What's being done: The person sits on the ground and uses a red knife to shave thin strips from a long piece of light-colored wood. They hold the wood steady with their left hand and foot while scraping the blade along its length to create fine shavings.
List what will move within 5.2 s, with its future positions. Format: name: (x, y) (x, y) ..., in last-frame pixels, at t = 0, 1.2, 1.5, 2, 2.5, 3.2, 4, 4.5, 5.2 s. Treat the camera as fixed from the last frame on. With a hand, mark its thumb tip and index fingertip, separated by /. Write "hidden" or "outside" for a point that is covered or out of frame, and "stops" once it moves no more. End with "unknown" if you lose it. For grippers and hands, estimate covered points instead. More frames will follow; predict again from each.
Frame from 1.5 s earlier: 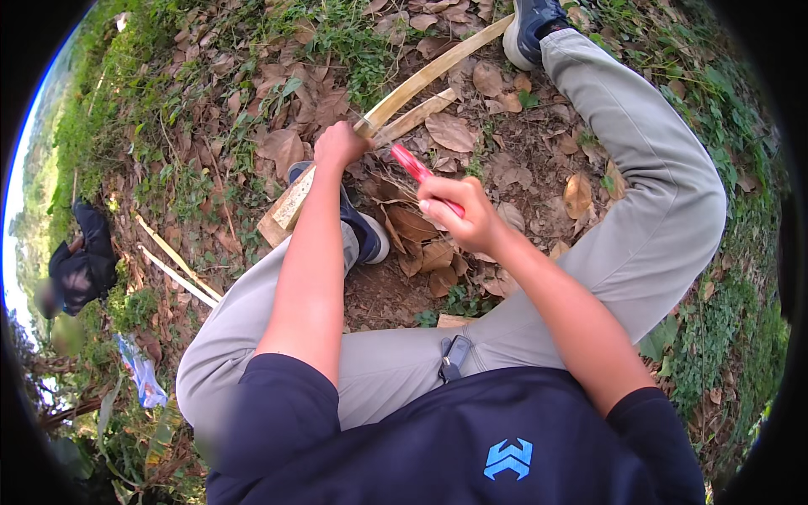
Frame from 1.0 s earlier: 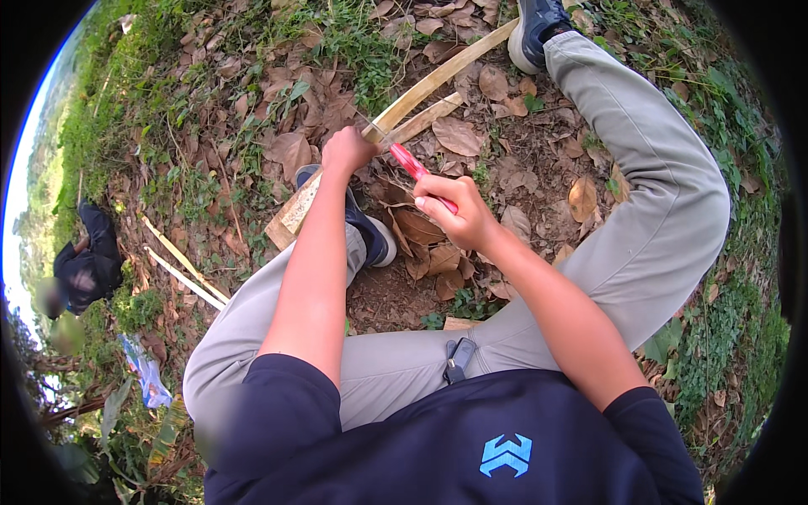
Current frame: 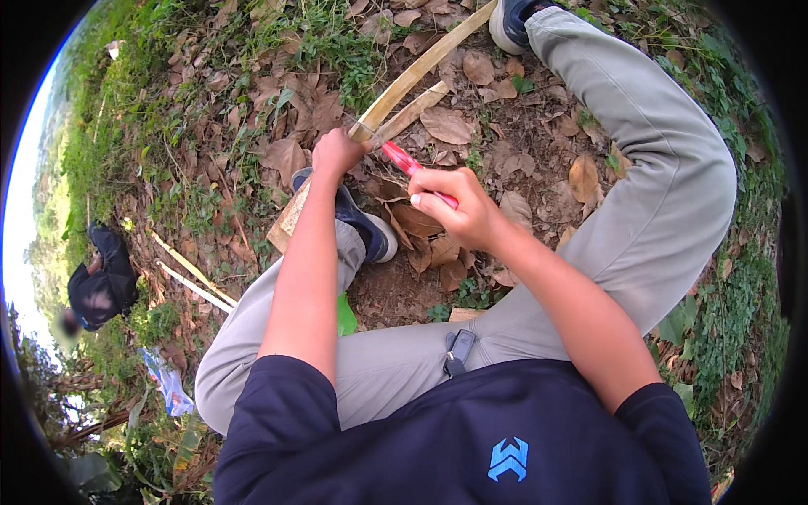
right hand: (418, 198)/(421, 198) (410, 193)/(413, 194) (445, 201)/(448, 203) (414, 188)/(417, 188) (424, 204)/(426, 205) (432, 219)/(434, 221) (431, 214)/(433, 215) (410, 185)/(413, 185) (432, 198)/(434, 200)

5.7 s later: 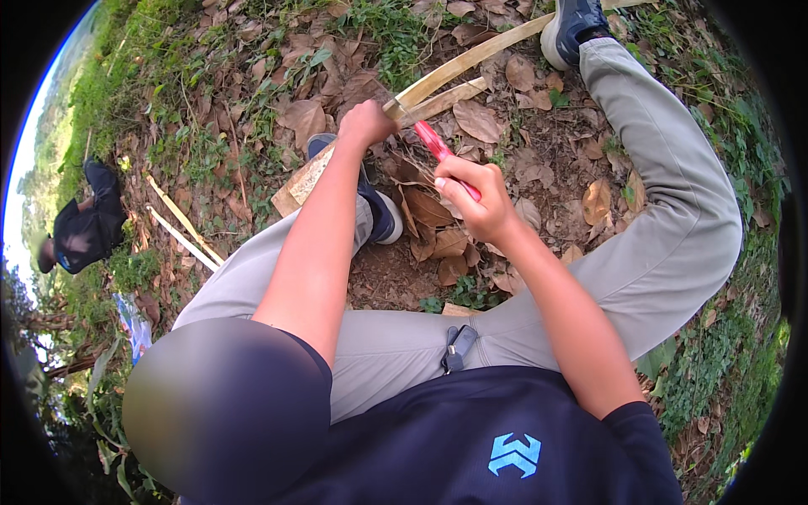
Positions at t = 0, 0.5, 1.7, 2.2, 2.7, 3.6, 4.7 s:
left hand: (394, 126)/(377, 117) (390, 127)/(377, 119) (394, 128)/(381, 121) (395, 128)/(382, 123) (395, 129)/(385, 122) (402, 138)/(389, 122) (406, 122)/(396, 105)
right hand: (442, 181)/(443, 182) (468, 222)/(468, 226) (568, 197)/(578, 197) (517, 240)/(523, 242) (522, 230)/(525, 230) (478, 221)/(479, 226) (516, 223)/(517, 224)

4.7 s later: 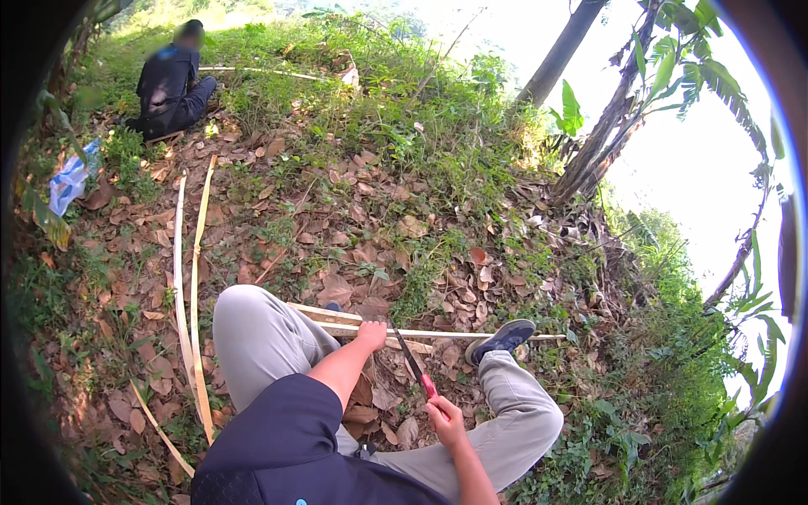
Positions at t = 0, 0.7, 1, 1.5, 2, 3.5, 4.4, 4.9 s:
left hand: (380, 341)/(380, 329) (378, 344)/(378, 332) (381, 339)/(379, 338) (373, 349)/(370, 343) (372, 346)/(369, 341) (367, 343)/(358, 335) (368, 344)/(356, 334) (372, 345)/(363, 337)
right hand: (427, 405)/(426, 407) (404, 401)/(401, 396) (399, 420)/(396, 411) (412, 406)/(408, 401) (430, 390)/(425, 387) (430, 382)/(423, 377) (421, 377)/(414, 372) (416, 379)/(410, 373)

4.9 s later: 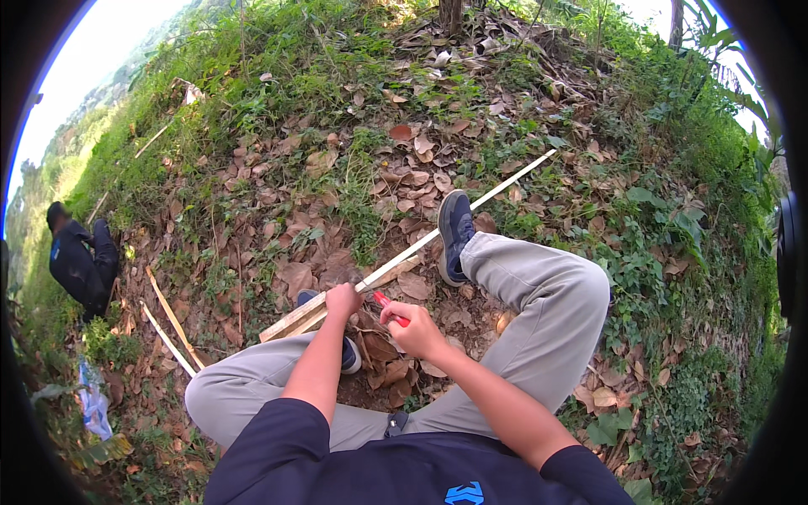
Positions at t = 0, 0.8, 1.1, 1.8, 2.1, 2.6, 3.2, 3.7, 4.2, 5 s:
right hand: (396, 322)/(387, 320) (393, 318)/(388, 317) (405, 315)/(397, 315) (380, 322)/(376, 323) (386, 315)/(382, 315) (385, 328)/(381, 325) (391, 314)/(386, 314) (399, 311)/(394, 312) (382, 330)/(378, 329) (383, 314)/(379, 315)

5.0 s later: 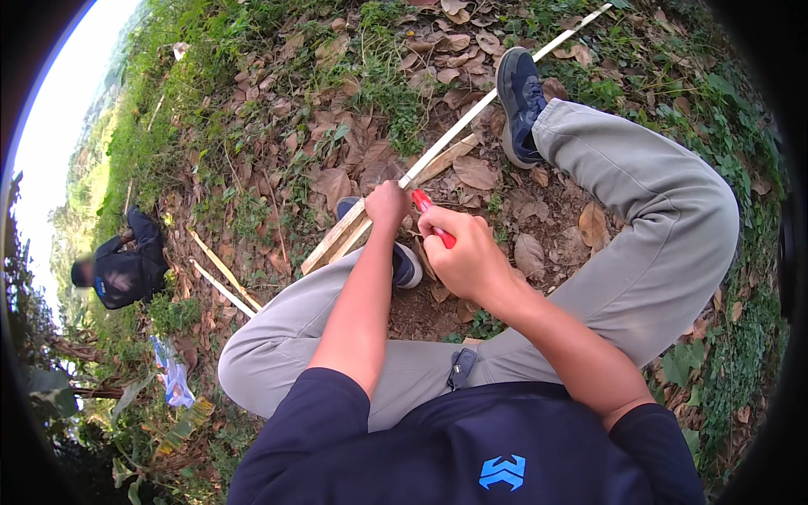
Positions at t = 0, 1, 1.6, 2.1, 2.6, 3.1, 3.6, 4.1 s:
left hand: (408, 192)/(393, 196) (416, 191)/(395, 194) (406, 192)/(395, 186) (411, 194)/(398, 184) (398, 191)/(391, 173) (385, 185)/(383, 167) (395, 191)/(395, 193) (405, 194)/(398, 198)
right hand: (436, 232)/(431, 232) (471, 273)/(462, 264) (488, 248)/(475, 233) (476, 249)/(464, 233) (480, 246)/(469, 230) (478, 248)/(469, 232) (467, 259)/(459, 245) (464, 259)/(459, 250)

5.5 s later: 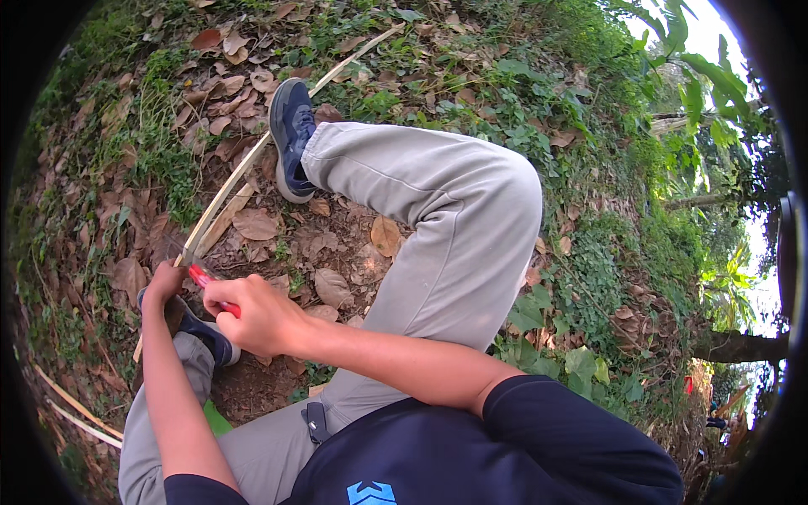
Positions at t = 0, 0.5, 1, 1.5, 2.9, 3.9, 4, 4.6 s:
right hand: (228, 313)/(223, 308) (220, 325)/(218, 323) (218, 312)/(218, 316) (221, 314)/(221, 314) (243, 302)/(238, 300) (275, 295)/(273, 290) (273, 302)/(270, 296) (291, 291)/(287, 286)

